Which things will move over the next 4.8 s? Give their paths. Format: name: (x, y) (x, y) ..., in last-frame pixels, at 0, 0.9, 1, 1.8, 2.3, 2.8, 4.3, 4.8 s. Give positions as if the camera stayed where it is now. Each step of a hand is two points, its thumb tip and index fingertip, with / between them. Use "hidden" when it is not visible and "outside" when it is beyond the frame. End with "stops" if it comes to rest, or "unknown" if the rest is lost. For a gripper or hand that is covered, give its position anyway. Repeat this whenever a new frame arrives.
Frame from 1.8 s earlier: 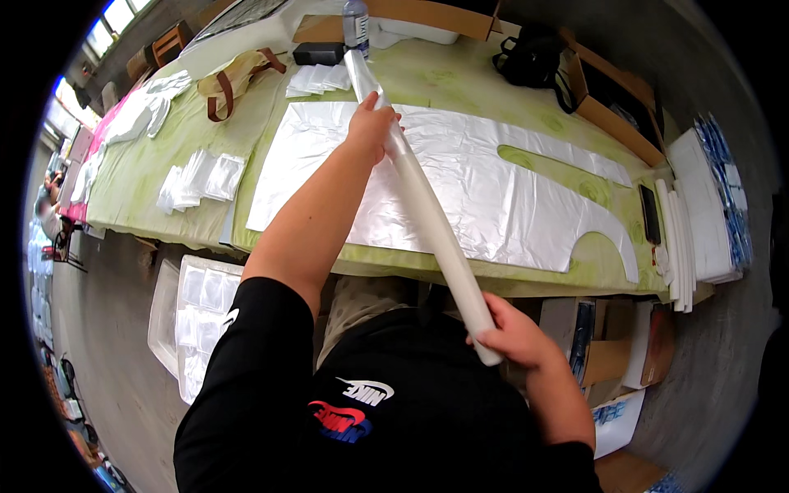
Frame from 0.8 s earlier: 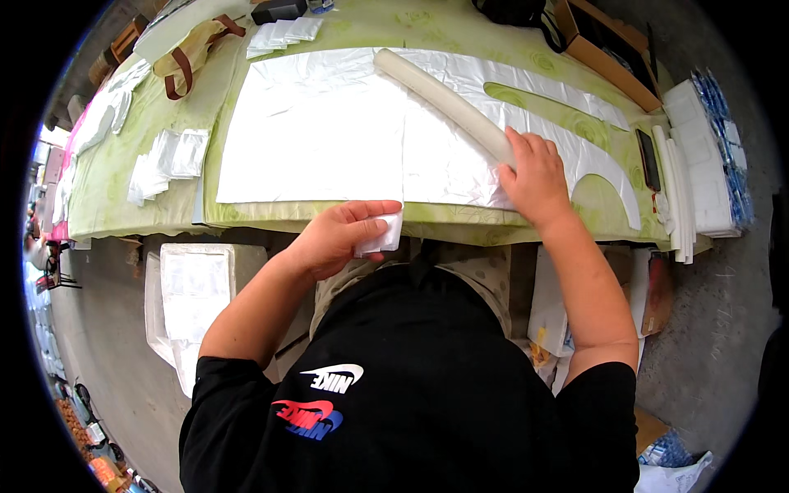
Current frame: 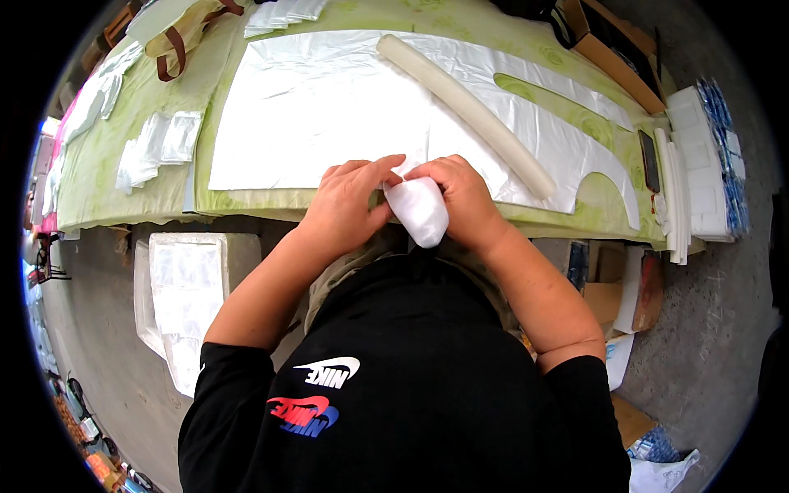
thin white plastic apron: (414, 197) (404, 148) (405, 148) (423, 187) (424, 157) (426, 165) (327, 31) (324, 17)
left hand: (387, 203)/(398, 160) (418, 196)/(410, 130) (419, 193)/(410, 128) (394, 190)/(402, 179) (403, 166)/(402, 137) (429, 194)/(433, 143) (311, 42)/(311, 29) (328, 24)/(332, 8)
right hand: (415, 187)/(413, 181) (422, 156)/(432, 135) (424, 159)/(433, 136) (450, 197)/(445, 181) (442, 168)/(450, 174) (443, 160)/(444, 124) (430, 183)/(435, 161) (421, 193)/(421, 175)

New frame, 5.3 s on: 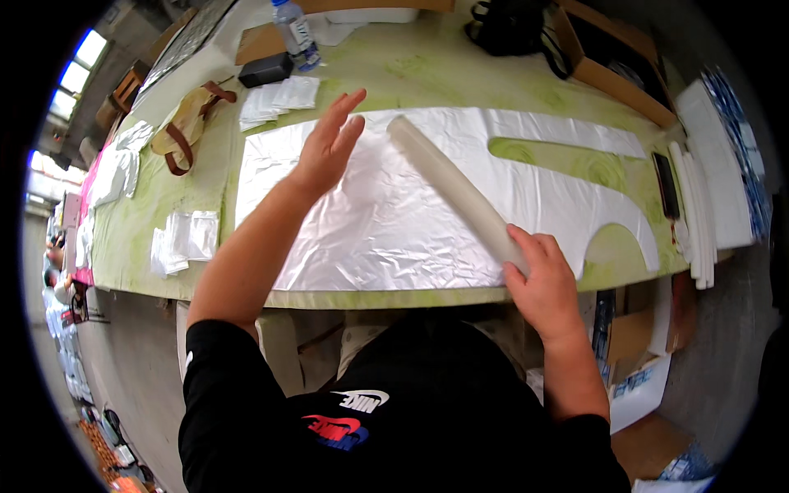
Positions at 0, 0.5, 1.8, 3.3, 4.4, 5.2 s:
white rolling tube: (466, 200) (485, 229) (476, 242) stops
thin white plastic apron: (429, 203) (429, 203) (443, 199) (452, 207) (452, 192) (447, 194)
left hand: (365, 126)/(365, 98) (487, 255)/(499, 207) (539, 233)/(532, 229) (535, 227)/(526, 222) (586, 220)/(583, 179) (580, 195)/(570, 166)
right hand: (511, 268)/(514, 230) (489, 291)/(508, 257) (555, 287)/(559, 275) (572, 271)/(578, 264) (588, 218)/(598, 187) (589, 216)/(608, 185)

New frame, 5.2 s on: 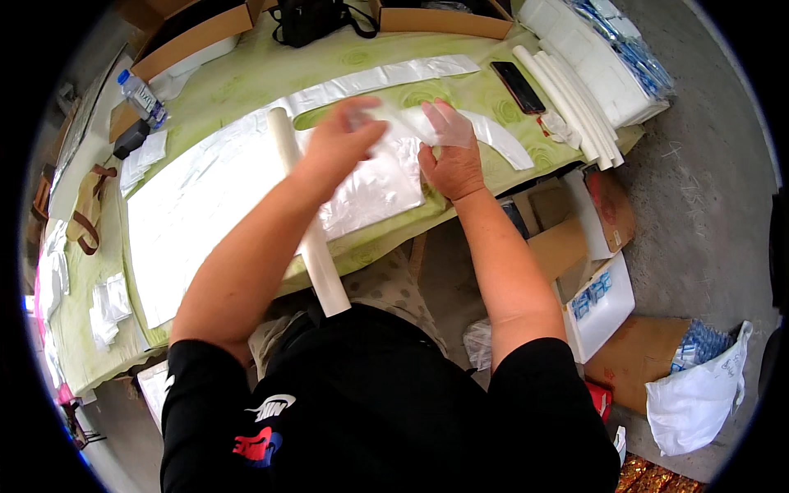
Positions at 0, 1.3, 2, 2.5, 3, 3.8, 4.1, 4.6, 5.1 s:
white rolling tube: (306, 212) (302, 210) (253, 234) (250, 236) (226, 245) (157, 268) (141, 275) (220, 226) (255, 222)
thin white plastic apron: (274, 180) (268, 193) (264, 193) (225, 200) (207, 220) (141, 234) (134, 244) (196, 179) (212, 164)
left hand: (386, 124)/(376, 106) (285, 197)/(284, 159) (249, 241)/(245, 209) (212, 236)/(200, 209) (200, 245)/(211, 217) (159, 253)/(135, 234) (147, 267)/(126, 251) (203, 203)/(201, 175) (205, 143)/(185, 133)
right hand: (428, 144)/(427, 105) (319, 250)/(309, 232) (279, 168)/(285, 137) (238, 256)/(223, 218) (237, 299)/(227, 287) (262, 308)/(256, 303) (267, 309)/(261, 305) (247, 322)/(245, 260) (346, 312)/(327, 273)

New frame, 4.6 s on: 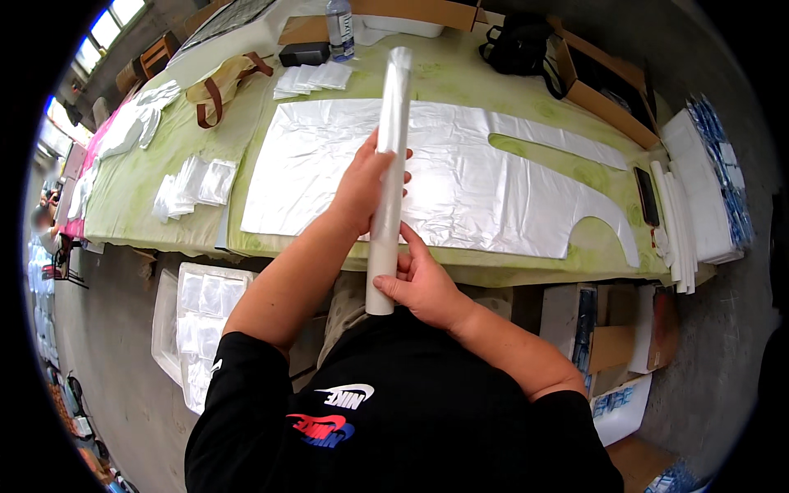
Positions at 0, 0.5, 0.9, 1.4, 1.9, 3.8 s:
white rolling tube: (388, 182) (424, 198) (489, 203) (503, 174) (516, 185) (516, 185)
thin white plastic apron: (393, 129) (386, 125) (403, 172) (426, 216) (436, 254) (468, 226)
left hand: (393, 154)/(388, 129) (394, 103)/(370, 82) (420, 170)/(415, 149) (421, 253)/(430, 246) (423, 292)/(442, 263) (447, 235)/(453, 210)
right hand: (376, 280)/(393, 225) (472, 315)/(460, 275) (519, 291)/(528, 258) (537, 233)/(543, 203) (448, 260)/(440, 245) (481, 249)/(489, 230)

